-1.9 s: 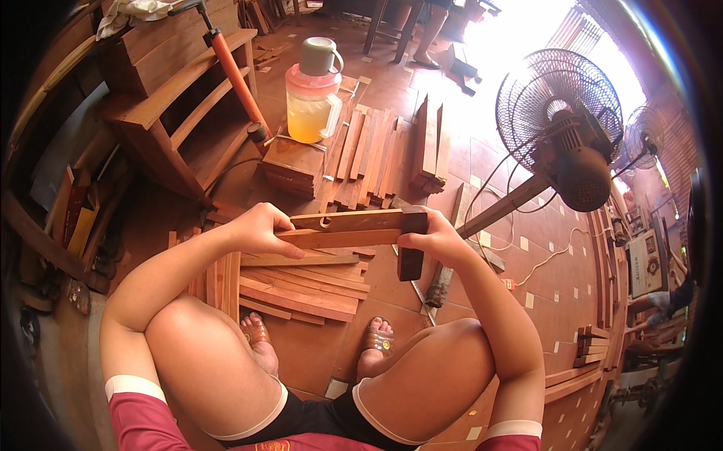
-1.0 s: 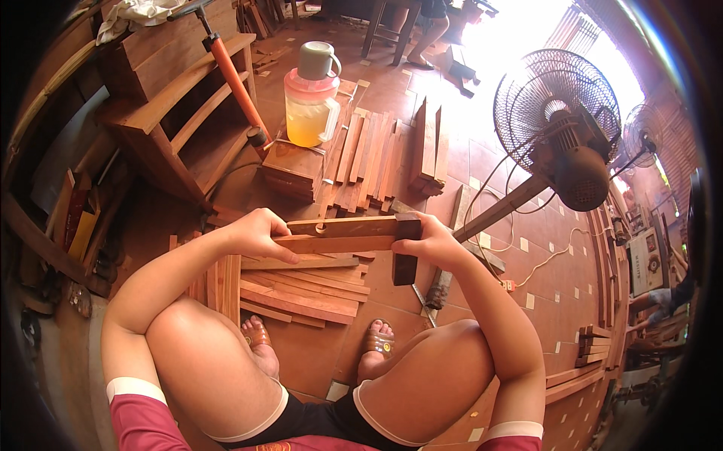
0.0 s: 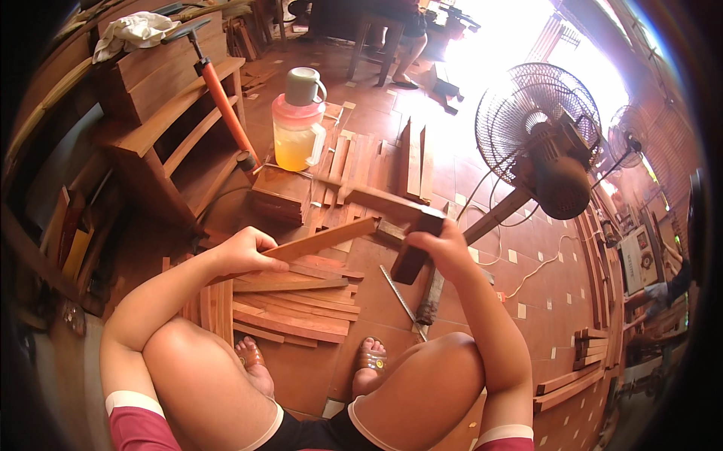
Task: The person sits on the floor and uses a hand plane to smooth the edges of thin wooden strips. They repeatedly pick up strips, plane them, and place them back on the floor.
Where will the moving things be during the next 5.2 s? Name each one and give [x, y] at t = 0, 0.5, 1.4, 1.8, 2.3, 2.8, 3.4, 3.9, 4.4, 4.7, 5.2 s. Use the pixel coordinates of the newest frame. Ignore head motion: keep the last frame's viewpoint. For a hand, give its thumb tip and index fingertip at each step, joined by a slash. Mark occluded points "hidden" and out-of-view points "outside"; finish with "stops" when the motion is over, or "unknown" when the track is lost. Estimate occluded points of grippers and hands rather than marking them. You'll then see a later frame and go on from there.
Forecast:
try square with dark handle: [398, 207] [423, 179] [382, 181] [389, 178] [393, 172] [411, 176] [374, 220] [373, 225] [379, 225] [396, 217] [399, 210]
thin wooden strip: [285, 251] [288, 240] [291, 248] [293, 248] [294, 247] [275, 239] [275, 233] [274, 234] [279, 234] [303, 220] [285, 194]
left hand: [284, 270]/[278, 266] [294, 258]/[287, 256] [296, 269]/[292, 259] [300, 268]/[295, 259] [301, 268]/[297, 258] [272, 243]/[271, 229] [263, 235]/[267, 223] [263, 235]/[264, 222] [279, 244]/[275, 220] [283, 251]/[273, 231] [248, 180]/[272, 186]
right hand: [411, 238]/[409, 225] [428, 216]/[430, 205] [389, 225]/[388, 206] [386, 225]/[388, 208] [393, 222]/[391, 207] [441, 207]/[433, 202] [413, 232]/[402, 220] [407, 242]/[399, 225] [397, 244]/[397, 234] [415, 233]/[419, 232] [423, 233]/[423, 234]

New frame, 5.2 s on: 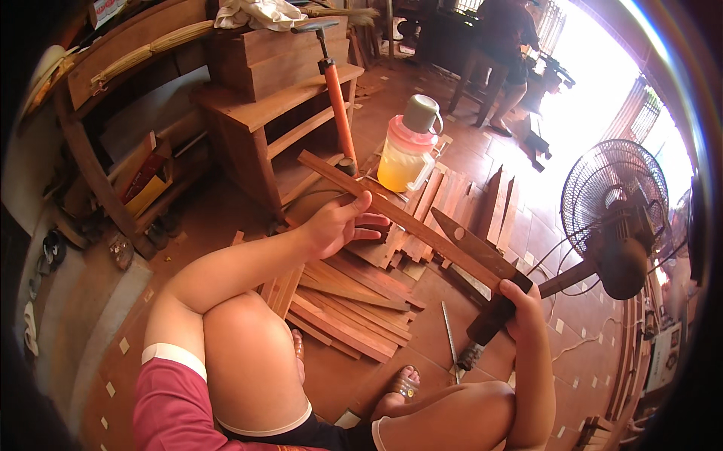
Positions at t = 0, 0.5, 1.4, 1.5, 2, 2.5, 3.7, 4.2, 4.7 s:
try square with dark handle: [489, 256] [502, 240] [478, 237] [477, 238] [479, 242] [476, 238] [471, 260] [472, 261] [464, 264]
thin wooden strip: [395, 213] [387, 251] [410, 307] [410, 308] [405, 310] [400, 303] [253, 281] hidden hidden
left hand: [366, 190]/[384, 201] [396, 264]/[385, 254] [420, 325]/[413, 310] [419, 326]/[411, 312] [415, 326]/[410, 312] [412, 312]/[407, 297] [278, 257]/[268, 251] [295, 263]/[295, 250] [356, 355]/[362, 340]
right hand: [504, 282]/[503, 283] [519, 265]/[508, 266] [509, 258]/[488, 264] [507, 260]/[487, 264] [483, 285]/[487, 266] [486, 280]/[492, 265] [478, 285]/[483, 274] [479, 284]/[483, 275] [471, 285]/[473, 280]

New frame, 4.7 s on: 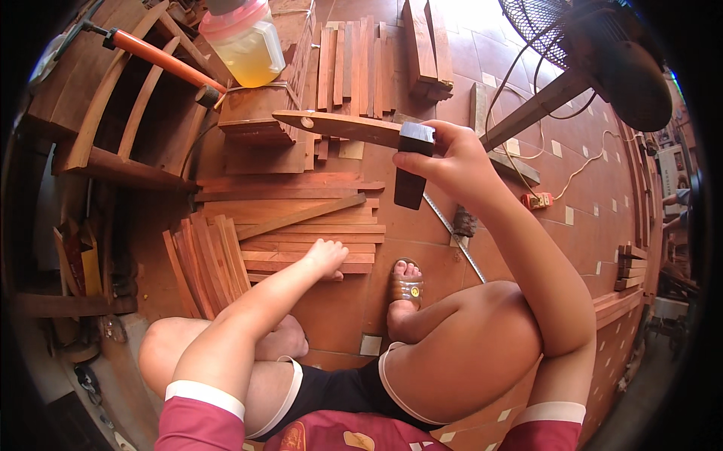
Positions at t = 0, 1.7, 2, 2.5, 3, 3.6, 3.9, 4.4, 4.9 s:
try square with dark handle: [373, 131] [379, 142] [379, 139] [379, 141] [440, 89] [321, 87] [247, 120] [271, 120] [269, 129]
thin wooden strip: [311, 267] [306, 252] [305, 251] [305, 252] [296, 206] [295, 220] [296, 213] stops
left hand: [338, 275]/[336, 255] [333, 248]/[335, 238] [335, 249]/[338, 242] [335, 256]/[340, 250] [314, 214]/[310, 199] [298, 215]/[297, 192] [304, 202]/[305, 180] [313, 199]/[306, 178] [315, 198]/[308, 180]
right hand: [398, 158]/[402, 146] [402, 167]/[407, 153] [401, 167]/[407, 154] [402, 169]/[409, 155] [456, 130]/[460, 116] [369, 147]/[383, 105] [296, 155]/[307, 110] [317, 156]/[317, 109] [324, 165]/[317, 114]

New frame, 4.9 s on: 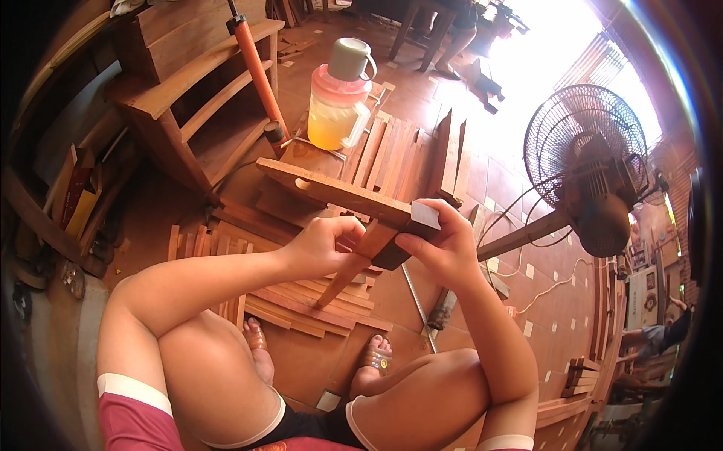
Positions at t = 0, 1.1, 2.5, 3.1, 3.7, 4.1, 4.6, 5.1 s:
try square with dark handle: [371, 203] [377, 208] [437, 181] [432, 180] [424, 176] stops
thin wooden strip: [354, 266] [353, 269] [360, 278] [354, 271] [343, 265] stops
left hand: [366, 261]/[364, 246] [363, 288]/[354, 281] [363, 308]/[355, 308] [358, 303]/[349, 305] [344, 296]/[338, 297] stops
right hand: [399, 242]/[405, 209] [397, 234]/[408, 211] [447, 207]/[447, 197] [442, 206]/[443, 201] [435, 200]/[437, 193] stops

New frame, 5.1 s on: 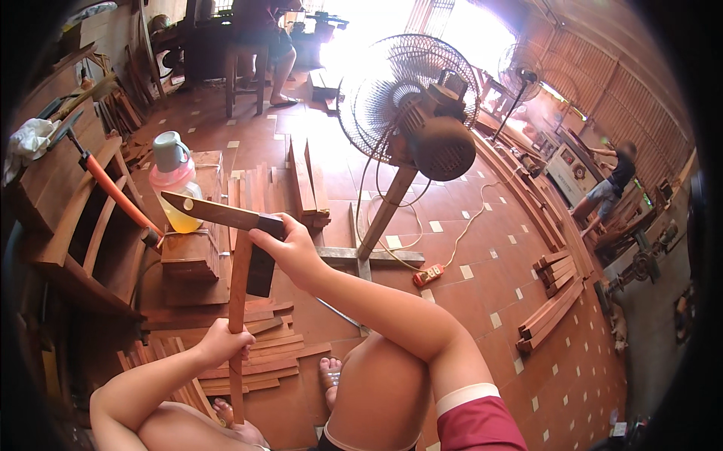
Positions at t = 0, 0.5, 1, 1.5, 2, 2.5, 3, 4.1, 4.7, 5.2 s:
try square with dark handle: [237, 218] [237, 217] [238, 218] [239, 217] [236, 218] [235, 217] [236, 217] [252, 263] [243, 268] [235, 272]
thin wooden strip: [236, 318] [237, 318] [237, 319] [238, 318] [234, 317] [233, 319] [232, 318] [196, 316] [170, 315] [181, 325]
left hand: [253, 339]/[246, 343] [253, 338]/[248, 343] [254, 340]/[247, 343] [255, 341]/[248, 343] [252, 340]/[245, 342] [251, 340]/[246, 343] [250, 339]/[246, 343] [198, 330]/[193, 321] [171, 326]/[176, 307] [187, 330]/[180, 324]
right hand: [252, 234]/[258, 226] [253, 233]/[259, 226] [254, 234]/[260, 226] [254, 233]/[260, 227] [252, 230]/[258, 224] [250, 230]/[257, 223] [250, 231]/[258, 224] [285, 263]/[278, 244] [263, 276]/[261, 259] [251, 285]/[254, 264]

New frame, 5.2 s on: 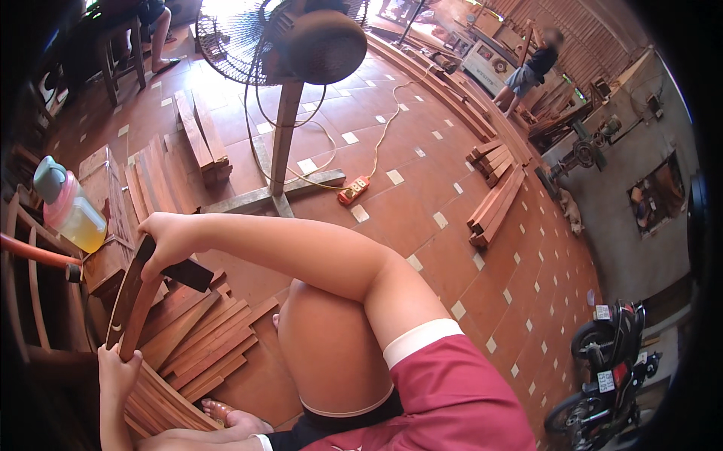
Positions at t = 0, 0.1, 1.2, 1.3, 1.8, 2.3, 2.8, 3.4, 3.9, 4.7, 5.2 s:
try square with dark handle: [133, 276] [136, 277] [144, 282] [146, 282] [147, 282] [142, 281] [132, 275] [111, 221] [122, 269] [132, 267] [136, 253]
thin wooden strip: [127, 352] [129, 352] [137, 355] [138, 355] [138, 355] [133, 355] [130, 356] [108, 337] [100, 347] [93, 346] [100, 348]
left hand: [133, 355]/[126, 351] [136, 356]/[130, 354] [147, 363]/[141, 359] [148, 362]/[141, 361] [149, 362]/[142, 361] [146, 362]/[139, 361] [143, 362]/[136, 360] [112, 345]/[105, 352] [120, 344]/[93, 358] [115, 336]/[89, 347] [123, 334]/[99, 347]
right hand: [151, 283]/[150, 257] [153, 283]/[151, 258] [142, 263]/[157, 255] [143, 262]/[156, 254] [167, 281]/[162, 259] [164, 281]/[157, 259] [154, 277]/[145, 255] [134, 228]/[134, 207] [131, 245]/[136, 245] [152, 270]/[146, 248] [157, 260]/[154, 242]

